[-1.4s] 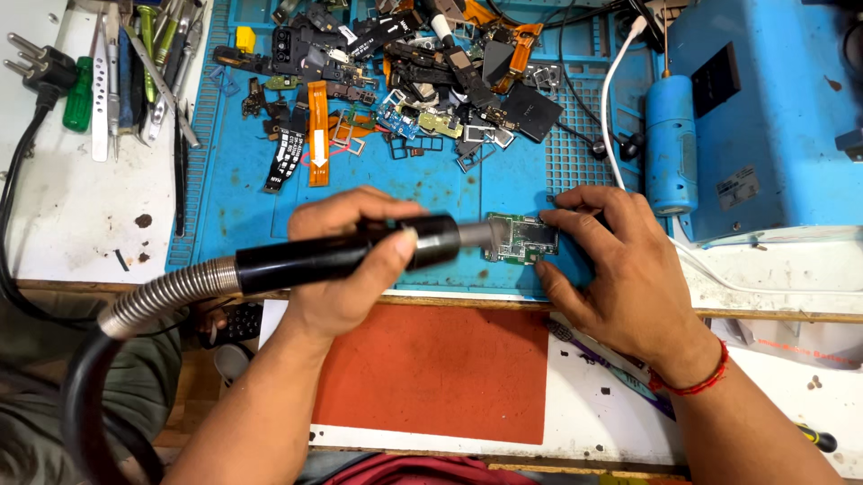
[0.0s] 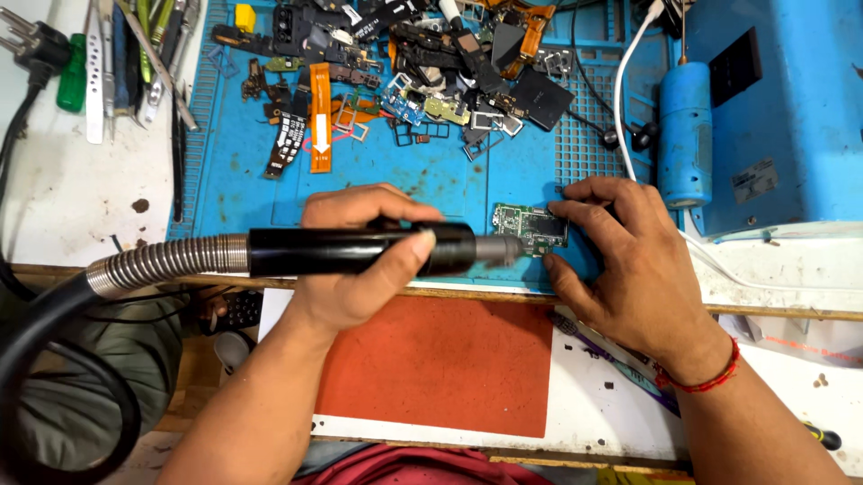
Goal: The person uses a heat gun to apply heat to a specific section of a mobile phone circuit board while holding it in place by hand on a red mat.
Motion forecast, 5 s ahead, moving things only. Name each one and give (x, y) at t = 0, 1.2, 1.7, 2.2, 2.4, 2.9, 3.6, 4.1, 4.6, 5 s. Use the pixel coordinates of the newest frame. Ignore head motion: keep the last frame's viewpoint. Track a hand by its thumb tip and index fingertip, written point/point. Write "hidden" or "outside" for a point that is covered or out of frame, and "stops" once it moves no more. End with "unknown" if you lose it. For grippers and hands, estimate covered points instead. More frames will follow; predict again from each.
black hot air gun: (371, 251) (368, 246) (357, 240) (368, 243) (371, 255) (369, 252) (357, 235) (384, 253) (372, 254) (384, 257)
left hand: (424, 245)/(430, 224) (413, 234)/(418, 215) (402, 218)/(410, 207) (418, 231)/(422, 212) (424, 248)/(426, 229) (420, 246)/(422, 224) (404, 216)/(410, 203) (439, 255)/(436, 221) (426, 252)/(426, 213) (437, 257)/(438, 226)

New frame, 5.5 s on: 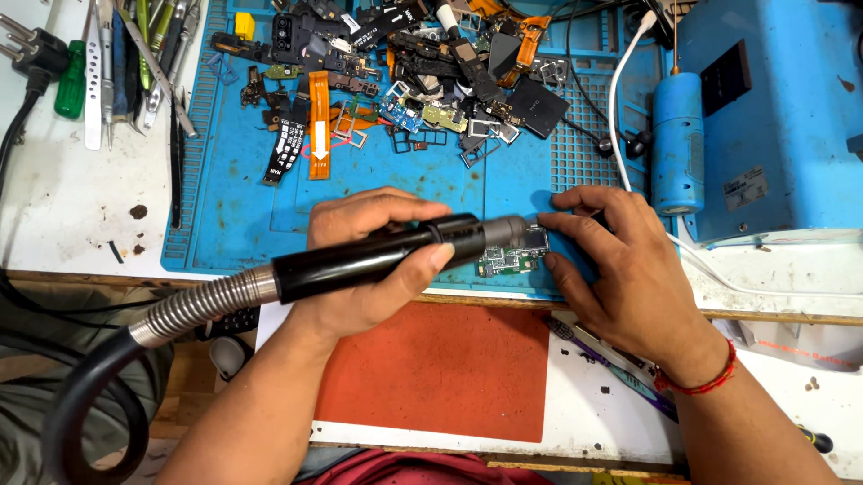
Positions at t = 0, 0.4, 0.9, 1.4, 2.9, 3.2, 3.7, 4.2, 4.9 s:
black hot air gun: (390, 256) (383, 267) (379, 259) (371, 242) (383, 269) (383, 267) (381, 268) (376, 267) (372, 249)
left hand: (444, 256)/(436, 219) (436, 274)/(441, 237) (433, 256)/(433, 222) (419, 234)/(423, 208) (438, 275)/(439, 238) (438, 273)/(439, 238) (433, 273)/(437, 239) (432, 272)/(433, 234) (423, 238)/(419, 204)

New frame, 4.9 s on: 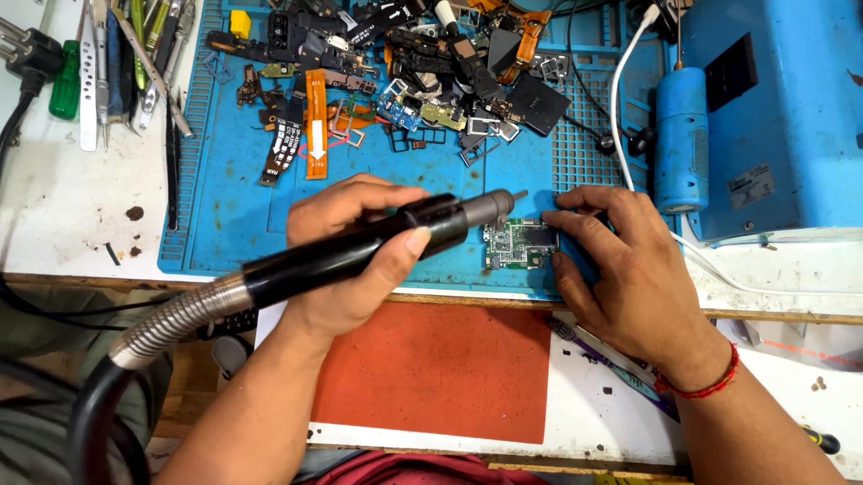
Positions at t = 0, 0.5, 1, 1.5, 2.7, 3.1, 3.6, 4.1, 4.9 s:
black hot air gun: (369, 248) (351, 244) (361, 251) (365, 257) (346, 249) (341, 255) (338, 247) (347, 253) (347, 262)
left hand: (421, 237)/(417, 202) (397, 226)/(402, 207) (412, 242)/(417, 224) (416, 247)/(414, 226) (396, 234)/(397, 220) (392, 247)/(402, 225) (393, 236)/(400, 215) (405, 246)/(411, 224) (403, 260)/(408, 238)
right hand: (560, 263)/(551, 215) (539, 269)/(549, 215) (543, 277)/(544, 221) (548, 272)/(548, 217) (548, 275)/(548, 223) (548, 276)/(543, 226) (546, 274)/(542, 222) (544, 275)/(542, 225) (551, 279)/(549, 226)

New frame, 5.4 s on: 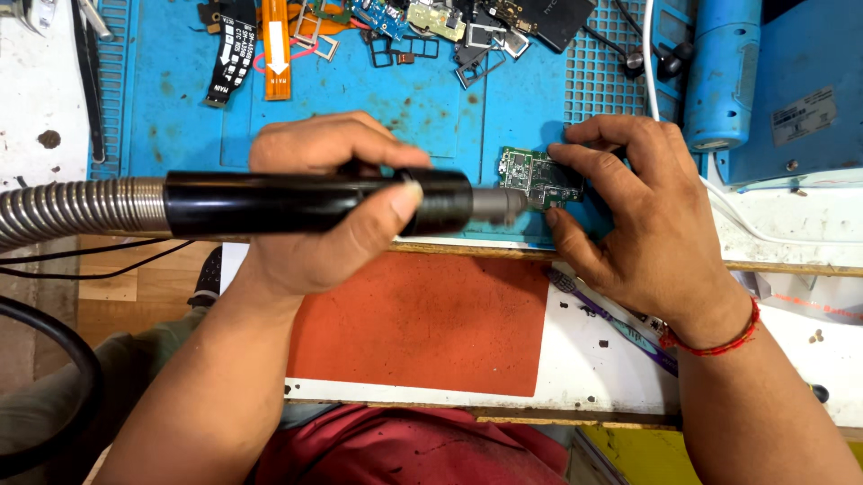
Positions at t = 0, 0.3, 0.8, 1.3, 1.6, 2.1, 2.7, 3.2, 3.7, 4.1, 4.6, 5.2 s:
black hot air gun: (336, 203) (327, 209) (325, 201) (333, 207) (342, 210) (344, 215) (349, 207) (355, 213) (329, 197) (325, 200) (319, 192) (320, 194)
small green phone circuit board: (541, 178) (540, 178) (542, 179) (548, 183) (545, 178) (537, 183) (522, 198) (522, 198) (528, 188) (534, 188) (537, 184) (544, 178)
left hand: (407, 192)/(405, 165) (395, 211)/(405, 174) (390, 188)/(397, 162) (401, 185)/(405, 153) (410, 191)/(407, 159) (421, 202)/(417, 162) (423, 201)/(419, 166) (434, 207)/(432, 167) (399, 177)/(396, 149) (401, 180)/(397, 156) (399, 175)/(393, 150) (396, 172)/(393, 150)
right hand: (555, 210)/(559, 148) (558, 216)/(562, 152) (557, 216)/(563, 151) (562, 220)/(568, 153) (560, 219)/(571, 149) (571, 210)/(572, 148) (561, 216)/(567, 162) (566, 218)/(565, 163) (569, 206)/(579, 160) (548, 222)/(560, 159) (555, 219)/(571, 155) (560, 210)/(573, 150)

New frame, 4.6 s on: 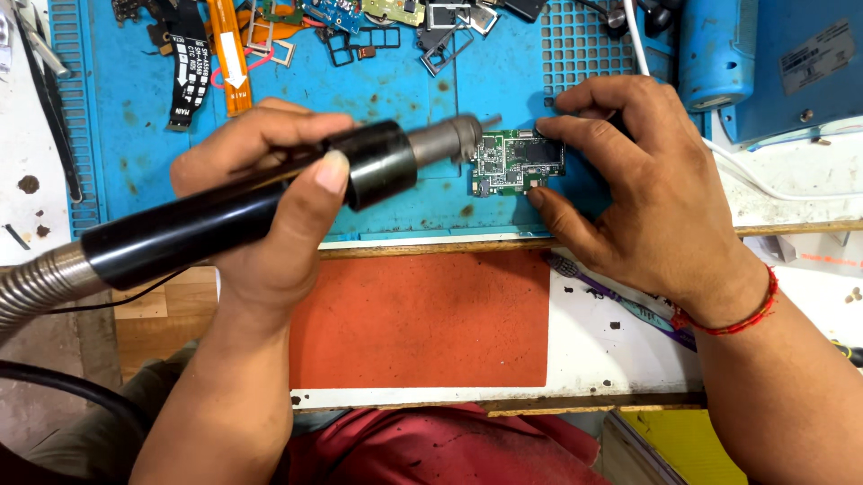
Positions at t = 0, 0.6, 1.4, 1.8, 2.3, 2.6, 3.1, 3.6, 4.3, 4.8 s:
black hot air gun: (270, 203) (272, 205) (289, 202) (307, 206) (295, 212) (305, 211) (298, 212) (289, 195) stops
left hand: (350, 175)/(350, 146) (348, 173)/(350, 146) (369, 185)/(366, 147) (374, 181)/(367, 141) (363, 178)/(359, 144) (382, 193)/(376, 153) (375, 197)/(370, 150) (369, 175)/(360, 142) (372, 182)/(365, 146) (366, 183)/(363, 149)

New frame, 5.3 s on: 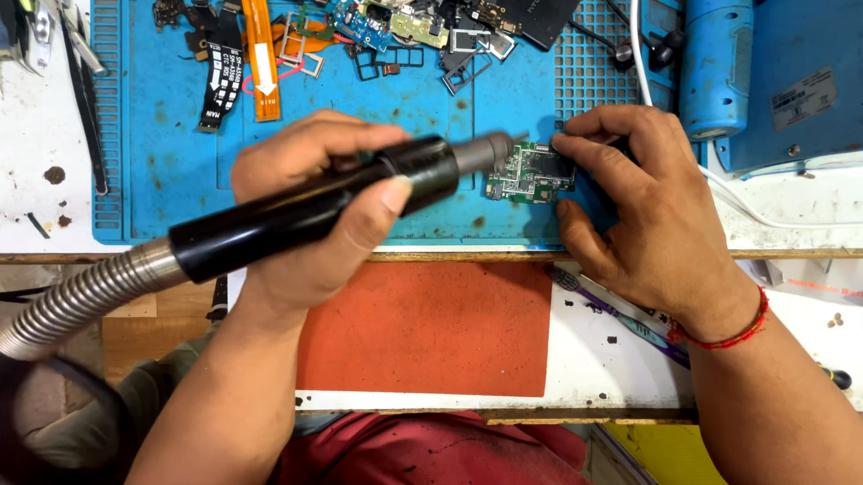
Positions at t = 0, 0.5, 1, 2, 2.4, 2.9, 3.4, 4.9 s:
black hot air gun: (332, 203) (347, 229) (338, 213) (332, 217) (340, 213) (336, 207) (347, 226) (327, 199)
small green phone circuit board: (530, 172) (521, 173) (515, 186) stops
left hand: (402, 202)/(396, 160) (419, 227)/(416, 176) (409, 201)/(401, 152) (403, 210)/(401, 166) (407, 214)/(405, 170) (400, 195)/(402, 160) (411, 225)/(413, 174) (405, 198)/(404, 149)

